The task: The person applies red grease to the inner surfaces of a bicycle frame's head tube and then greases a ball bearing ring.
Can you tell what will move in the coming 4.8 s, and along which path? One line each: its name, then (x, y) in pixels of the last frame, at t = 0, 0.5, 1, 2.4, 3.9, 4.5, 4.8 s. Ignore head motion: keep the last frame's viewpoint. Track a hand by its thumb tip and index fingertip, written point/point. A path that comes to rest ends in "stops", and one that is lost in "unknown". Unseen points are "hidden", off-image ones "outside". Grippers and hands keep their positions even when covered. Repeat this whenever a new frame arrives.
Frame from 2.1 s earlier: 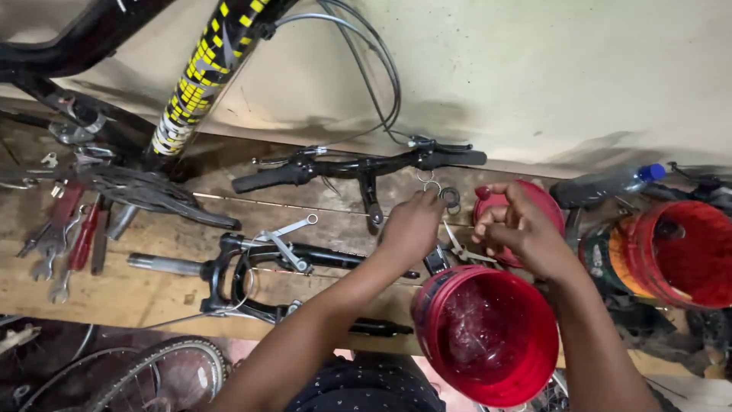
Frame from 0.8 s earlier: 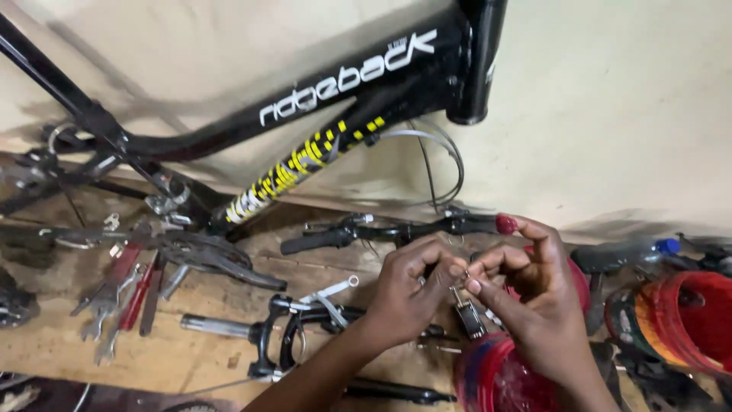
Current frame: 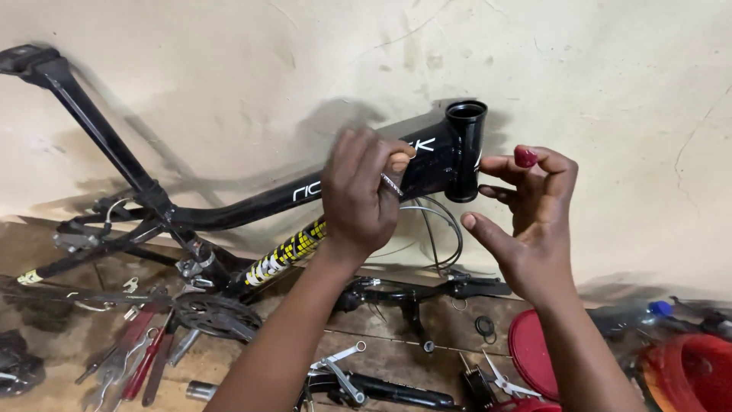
ball bearing ring: (391, 184) (380, 166) (379, 166) (374, 168) stops
black bicycle frame: (269, 204) (271, 212) (273, 213) (277, 217) stops
left hand: (394, 155)/(404, 159) (379, 148)/(381, 166) (376, 144)/(375, 162) (373, 145)/(378, 160) stops
right hand: (466, 215)/(522, 162) (485, 252)/(542, 186) (521, 181)/(479, 99) (488, 152)/(467, 126) (544, 134)/(482, 114) (553, 131)/(492, 140) (546, 150)/(495, 121)

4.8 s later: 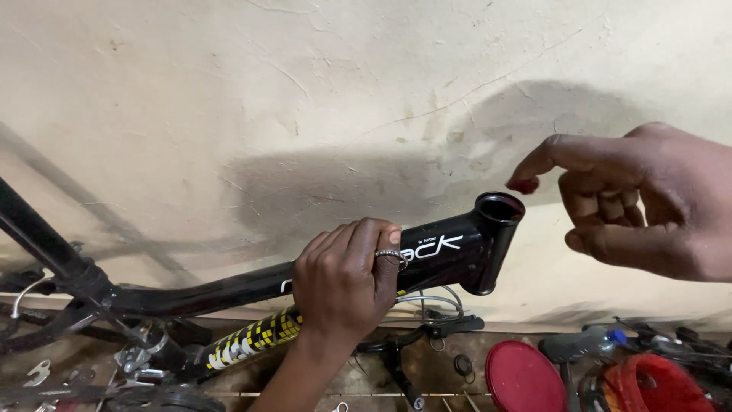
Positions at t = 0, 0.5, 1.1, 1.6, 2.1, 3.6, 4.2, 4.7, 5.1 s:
ball bearing ring: (390, 255) (388, 255) (387, 258) (387, 259) (387, 260) (390, 271) (389, 274) stops
black bicycle frame: (257, 284) (251, 285) (245, 288) (243, 291) (241, 293) (245, 301) (242, 304) (240, 302) (236, 304)
left hand: (392, 232)/(392, 238) (392, 230)/(391, 235) (390, 234)/(388, 240) (389, 234)/(388, 240) (391, 238)/(388, 240) (392, 246)/(394, 249) stops
right hand: (573, 234)/(515, 198) (561, 251)/(483, 183) (531, 254)/(460, 192) (550, 250)/(489, 165) (543, 252)/(496, 190) (533, 244)/(500, 198) (547, 255)/(516, 187) (556, 284)/(566, 141) (521, 295)/(507, 161)

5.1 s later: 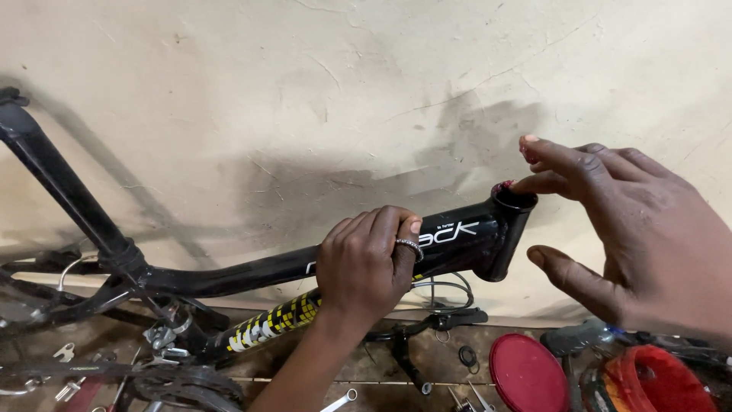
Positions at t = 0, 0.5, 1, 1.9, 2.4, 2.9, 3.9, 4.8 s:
ball bearing ring: (408, 246) (409, 247) (407, 246) (407, 249) (408, 249) (405, 249) (398, 286) (519, 209)
black bicycle frame: (277, 269) (274, 269) (274, 268) (274, 268) (278, 270) (276, 267) (295, 272) (298, 270)
left hand: (412, 223)/(410, 226) (412, 223)/(409, 226) (410, 223)/(409, 226) (411, 222)/(409, 226) (413, 221)/(412, 224) (410, 220)/(409, 221) (397, 248)/(402, 237) (522, 227)/(532, 168)
right hand: (531, 252)/(518, 137) (567, 223)/(566, 122) (530, 224)/(532, 132) (522, 252)/(522, 148) (571, 231)/(581, 129) (523, 269)/(494, 164) (515, 265)/(631, 195) (517, 274)/(628, 197)

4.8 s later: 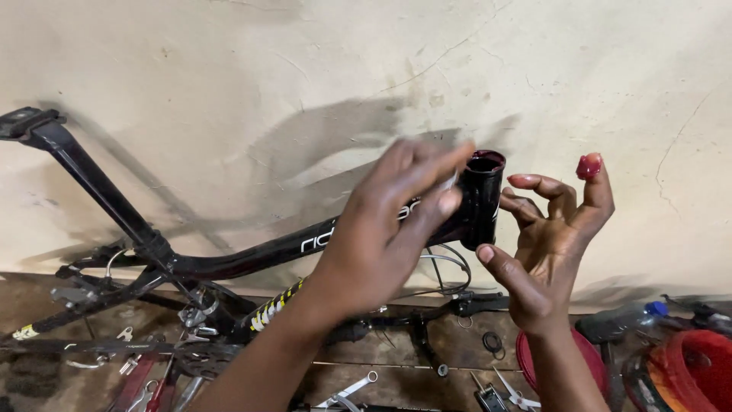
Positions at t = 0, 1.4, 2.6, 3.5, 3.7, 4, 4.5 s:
ball bearing ring: (454, 179) (491, 161) (495, 168) (492, 167) (487, 167) (487, 167) (483, 172)
left hand: (452, 195)/(469, 139) (502, 209)/(496, 135) (512, 220)/(490, 138) (496, 205)/(471, 136) (495, 216)/(441, 119) (501, 214)/(449, 140) (501, 228)/(446, 137)
right hand: (484, 246)/(590, 161) (487, 253)/(587, 165) (487, 262)/(576, 165) (485, 260)/(578, 169) (484, 265)/(577, 172) (515, 254)/(633, 138) (515, 252)/(512, 143)

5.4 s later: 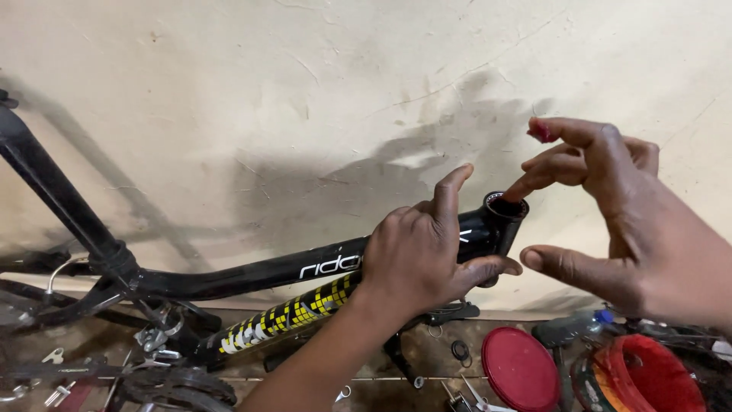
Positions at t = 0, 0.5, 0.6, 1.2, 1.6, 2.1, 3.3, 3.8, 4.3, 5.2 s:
right hand: (522, 256)/(535, 131) (516, 262)/(482, 159) (519, 262)/(482, 162) (531, 225)/(515, 196) (563, 191)/(562, 130) (535, 159)/(511, 184) (548, 228)/(531, 163) (512, 290)/(496, 180) (526, 330)/(500, 203) (588, 313)/(523, 188)

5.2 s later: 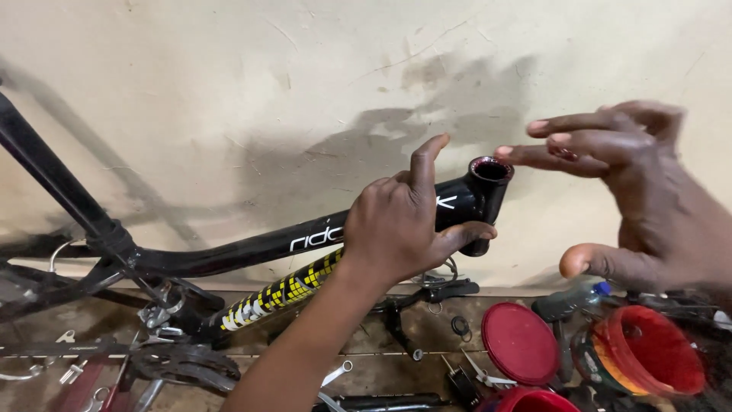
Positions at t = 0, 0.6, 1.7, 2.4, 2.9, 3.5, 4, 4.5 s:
right hand: (563, 264)/(504, 148) (607, 292)/(609, 168) (532, 208)/(516, 169) (538, 196)/(514, 158) (531, 195)/(488, 158) (547, 200)/(508, 167) (535, 202)/(517, 156) (500, 207)/(486, 150)

